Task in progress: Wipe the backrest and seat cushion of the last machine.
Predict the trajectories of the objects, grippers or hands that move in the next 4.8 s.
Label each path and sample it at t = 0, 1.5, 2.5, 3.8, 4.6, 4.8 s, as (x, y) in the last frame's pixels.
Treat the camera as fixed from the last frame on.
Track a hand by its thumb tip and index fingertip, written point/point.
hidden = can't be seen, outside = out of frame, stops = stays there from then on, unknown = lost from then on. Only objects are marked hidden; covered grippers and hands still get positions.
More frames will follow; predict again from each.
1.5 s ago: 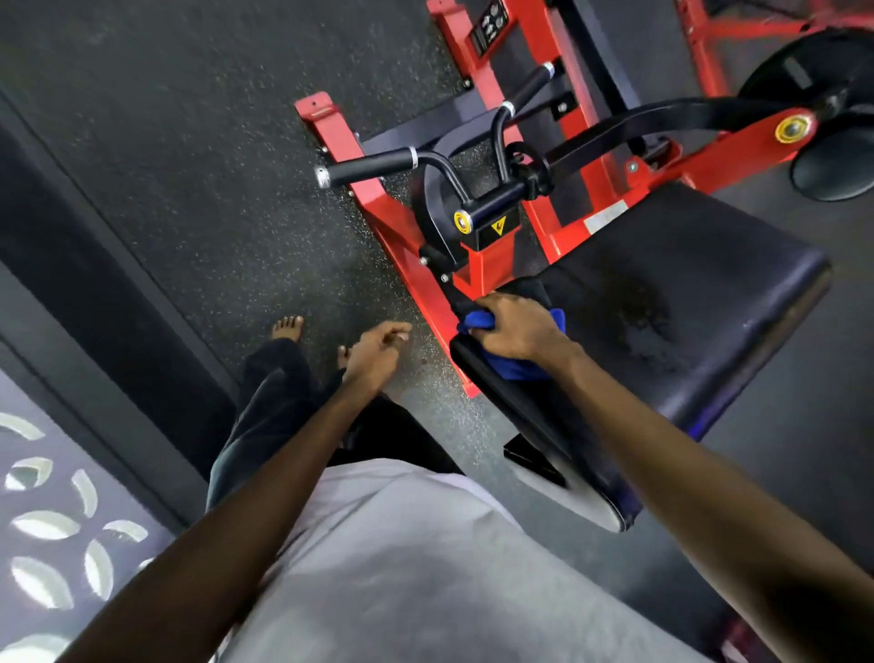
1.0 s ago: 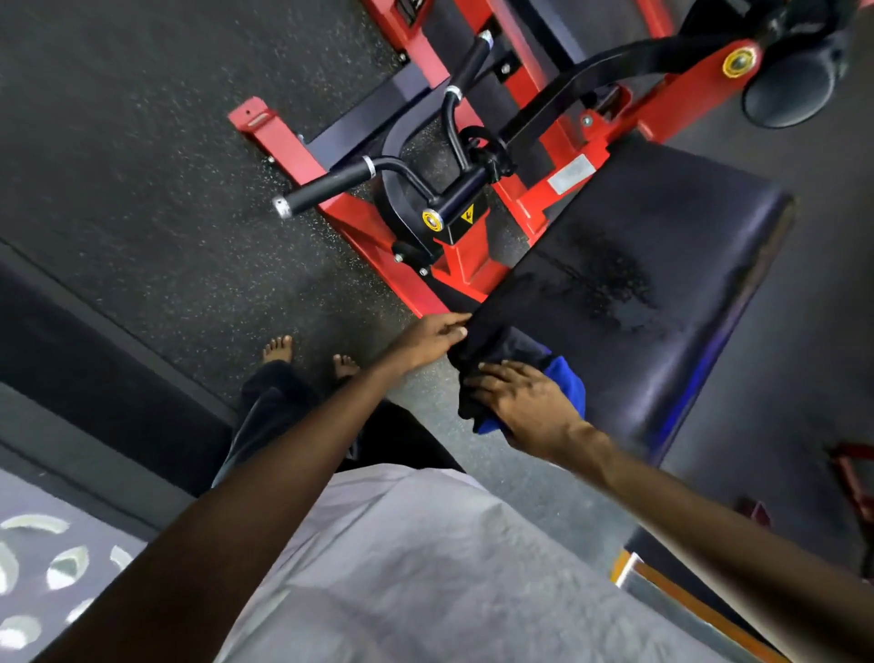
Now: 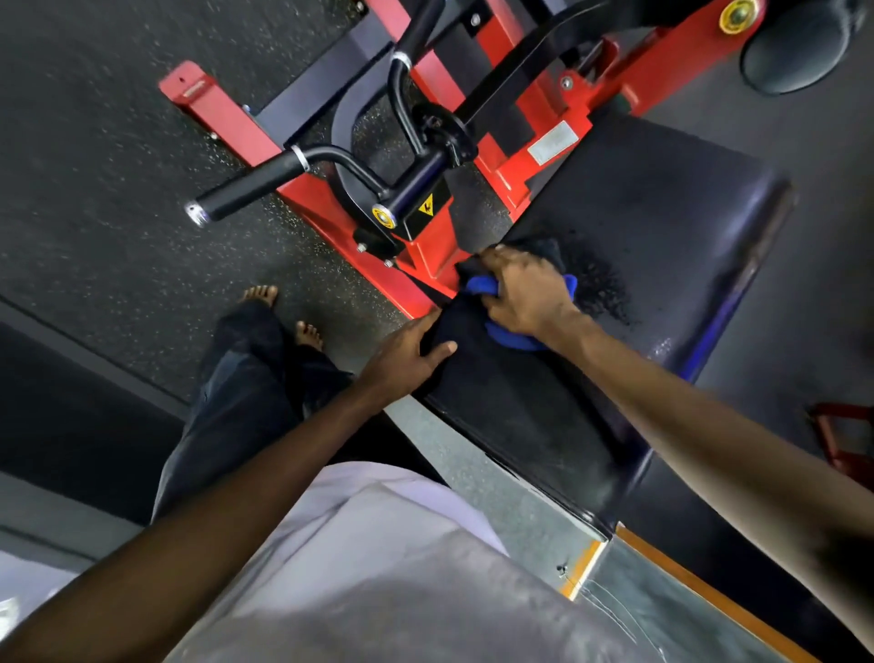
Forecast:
blue and black cleaning cloth: (519, 293) (549, 322) (551, 226) (584, 180) (644, 155) (625, 148)
left hand: (451, 346)/(442, 309) (455, 339)/(454, 292) (486, 308)/(482, 262) (539, 247)/(522, 206) (548, 232)/(539, 186) (551, 233)/(540, 190)
right hand: (488, 297)/(485, 269) (515, 334)/(517, 285) (521, 242)/(527, 216) (552, 194)/(551, 178) (607, 160)/(621, 131) (595, 153)/(600, 132)

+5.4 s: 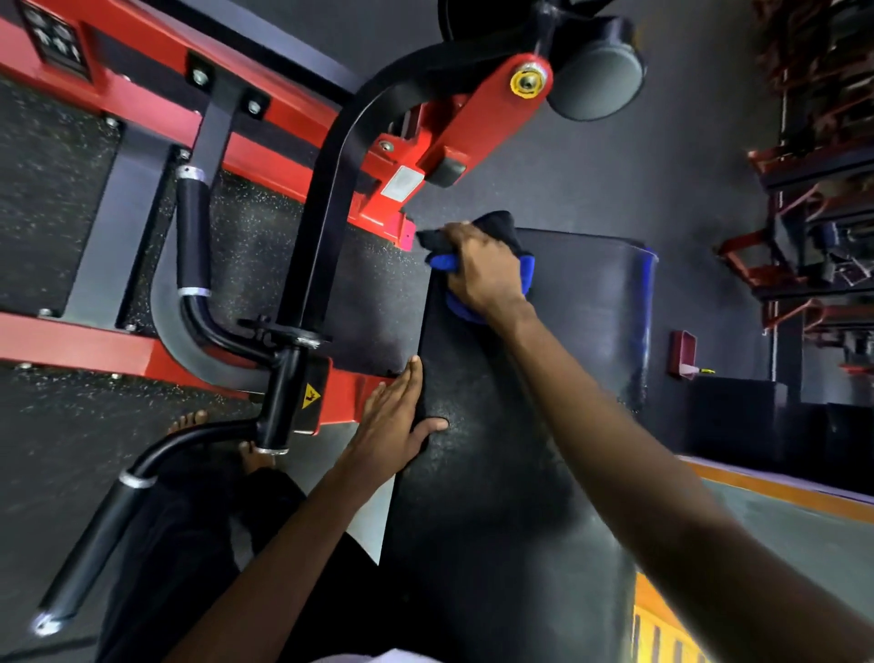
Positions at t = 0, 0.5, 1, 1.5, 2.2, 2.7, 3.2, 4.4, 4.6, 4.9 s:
blue and black cleaning cloth: (478, 262) (526, 342) (525, 286) (582, 280) (580, 407) (607, 293) (579, 297) (525, 608) (488, 572) (436, 620)
left hand: (450, 417)/(414, 360) (452, 421)/(423, 355) (464, 396)/(427, 335) (460, 391)/(436, 311) (463, 391)/(433, 319) (470, 395)/(433, 328) (469, 398)/(432, 336) (461, 483)/(463, 408) (482, 451)/(476, 392) (498, 500)/(530, 442)
right hand: (459, 271)/(449, 245) (504, 342)/(504, 305) (505, 294)/(516, 258) (552, 285)/(569, 254) (541, 422)/(565, 376) (600, 298)/(614, 269) (565, 303)/(581, 259) (483, 619)/(525, 561) (454, 597)/(489, 536) (384, 641)/(439, 585)

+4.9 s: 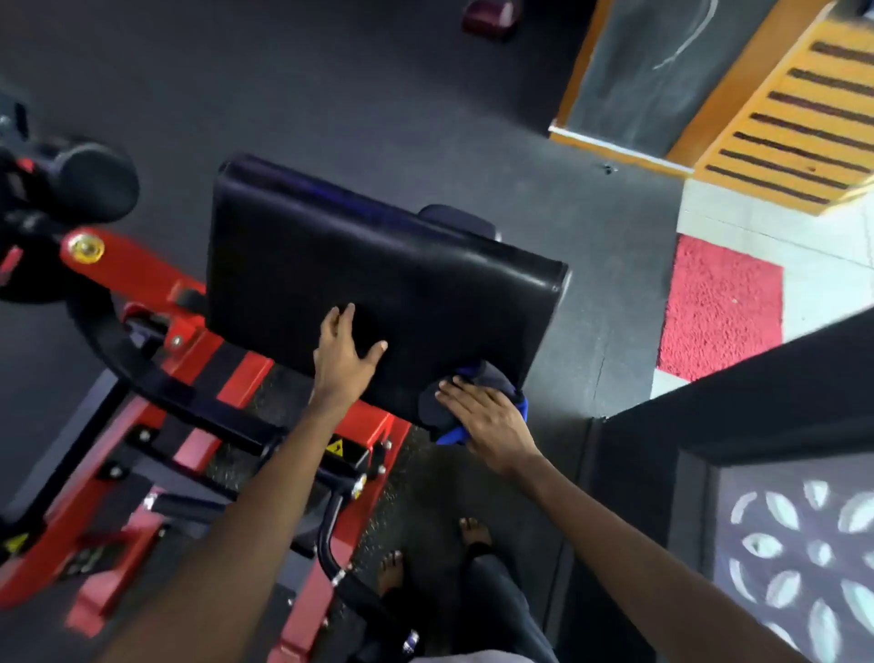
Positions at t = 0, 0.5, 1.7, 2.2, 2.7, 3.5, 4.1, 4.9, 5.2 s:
blue and black cleaning cloth: (472, 405) (510, 395) (524, 370) (519, 423) (549, 340) (557, 312) (568, 297) (563, 311) (572, 310)
left hand: (386, 344)/(352, 308) (425, 325)/(428, 266) (485, 330)/(484, 257) (489, 331)/(486, 257) (509, 304)/(503, 253) stops
right hand: (473, 446)/(446, 397) (486, 419)/(522, 366) (523, 362)/(542, 357) (538, 398)/(520, 408) (556, 323)/(555, 322) (561, 301)/(554, 306) (572, 280)/(563, 291) (568, 289)/(556, 305) (571, 288)/(569, 292)

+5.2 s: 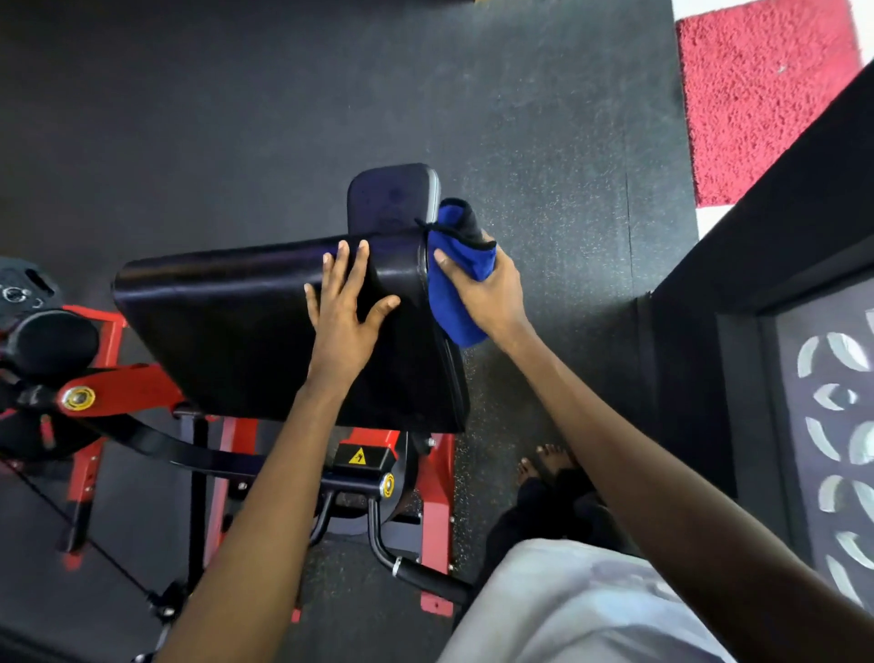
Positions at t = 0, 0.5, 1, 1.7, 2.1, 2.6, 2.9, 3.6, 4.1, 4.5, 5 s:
blue and black cleaning cloth: (459, 271) (479, 380) (450, 291) (368, 252) (362, 257) (324, 267) (371, 255) (422, 228) (381, 234) (367, 231) (407, 234)
left hand: (393, 298)/(361, 247) (393, 296)/(359, 246) (377, 315)/(323, 280) (396, 358)/(359, 368) (406, 370)/(380, 380) (384, 348)/(354, 364) (391, 344)/(365, 354) (403, 302)/(368, 312) (399, 298)/(371, 310) (390, 260)/(365, 291) (385, 230)/(358, 282)
right hand: (440, 252)/(453, 250) (469, 363)/(474, 367) (444, 267)/(452, 255) (348, 273)/(321, 251) (359, 259)/(308, 267) (329, 267)/(291, 288) (384, 246)/(339, 271) (409, 226)/(408, 226) (376, 238)/(341, 242) (358, 231)/(343, 229) (395, 233)/(388, 244)

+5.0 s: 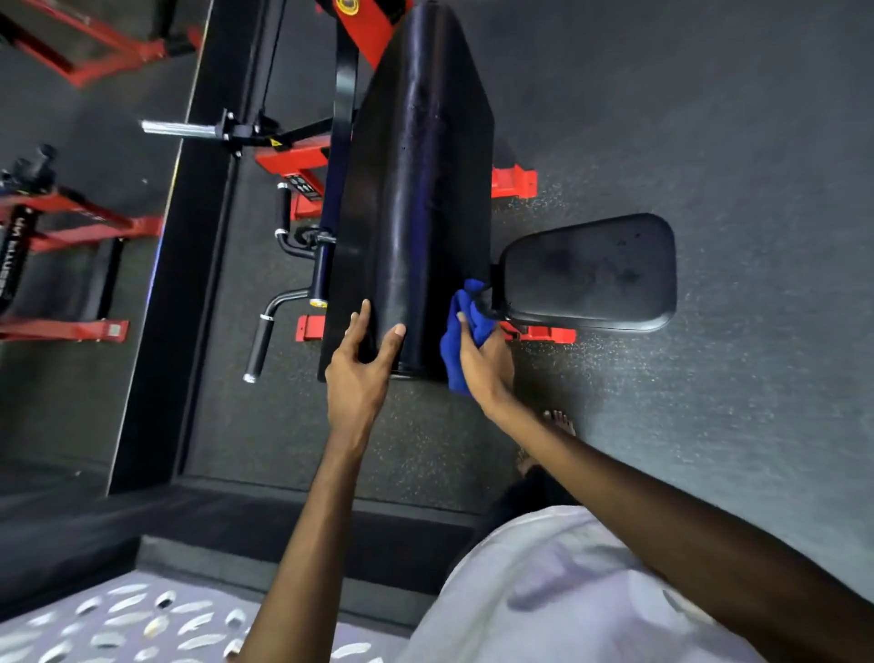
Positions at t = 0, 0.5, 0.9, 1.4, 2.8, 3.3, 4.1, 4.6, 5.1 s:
blue and black cleaning cloth: (467, 332) (471, 363) (488, 346) (475, 302) (471, 272) (473, 298) (464, 215) (449, 194) (431, 179)
left hand: (405, 329)/(369, 302) (416, 334)/(366, 301) (413, 329)/(363, 298) (408, 329)/(364, 300) (432, 278)/(376, 250) (432, 275)/(376, 250) (432, 262)/(377, 244) stops
right hand: (459, 322)/(463, 310) (471, 352)/(472, 344) (490, 330)/(491, 332) (468, 283)/(479, 279) (470, 261)/(473, 248) (469, 280)/(485, 274) (459, 205)/(467, 191) (456, 215)/(418, 173) (446, 217)/(399, 177)

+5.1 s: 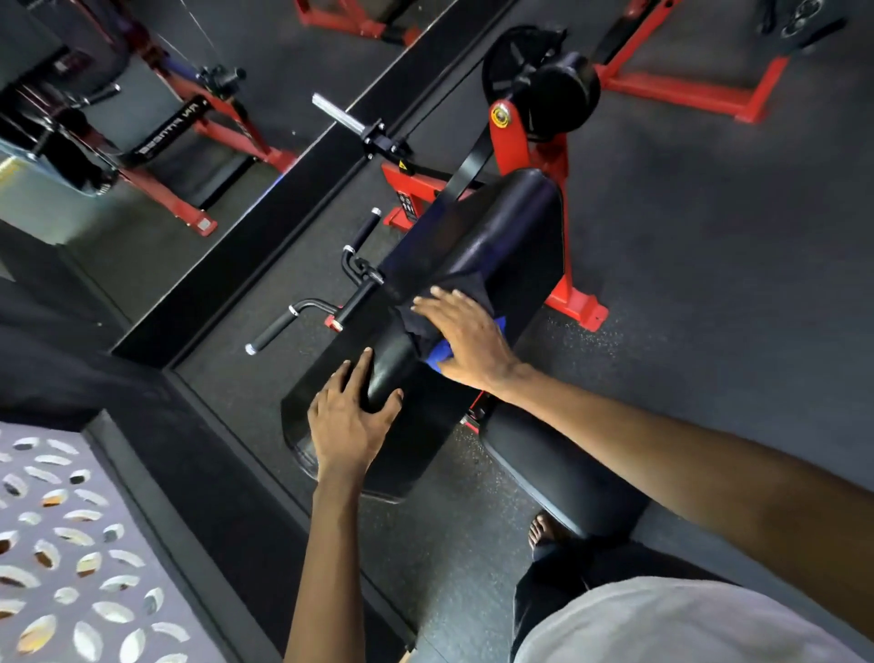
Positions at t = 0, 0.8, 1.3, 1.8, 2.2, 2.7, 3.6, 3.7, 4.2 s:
blue and black cleaning cloth: (448, 321) (499, 348) (497, 369) (504, 295) (493, 270) (501, 260) (523, 322) (532, 313) (534, 250)
left hand: (396, 389)/(363, 349) (418, 361)/(381, 329) (444, 330)/(397, 304) (444, 332)/(400, 302) (444, 331)/(399, 302) (446, 324)/(411, 292) (473, 302)/(442, 264) stops
right hand: (441, 358)/(422, 306) (496, 324)/(505, 316) (512, 342)/(514, 353) (500, 286)/(514, 272) (489, 282)/(488, 242) (507, 278)/(501, 225) (539, 307)/(544, 299) (545, 296)/(552, 289) (543, 262)/(538, 218)

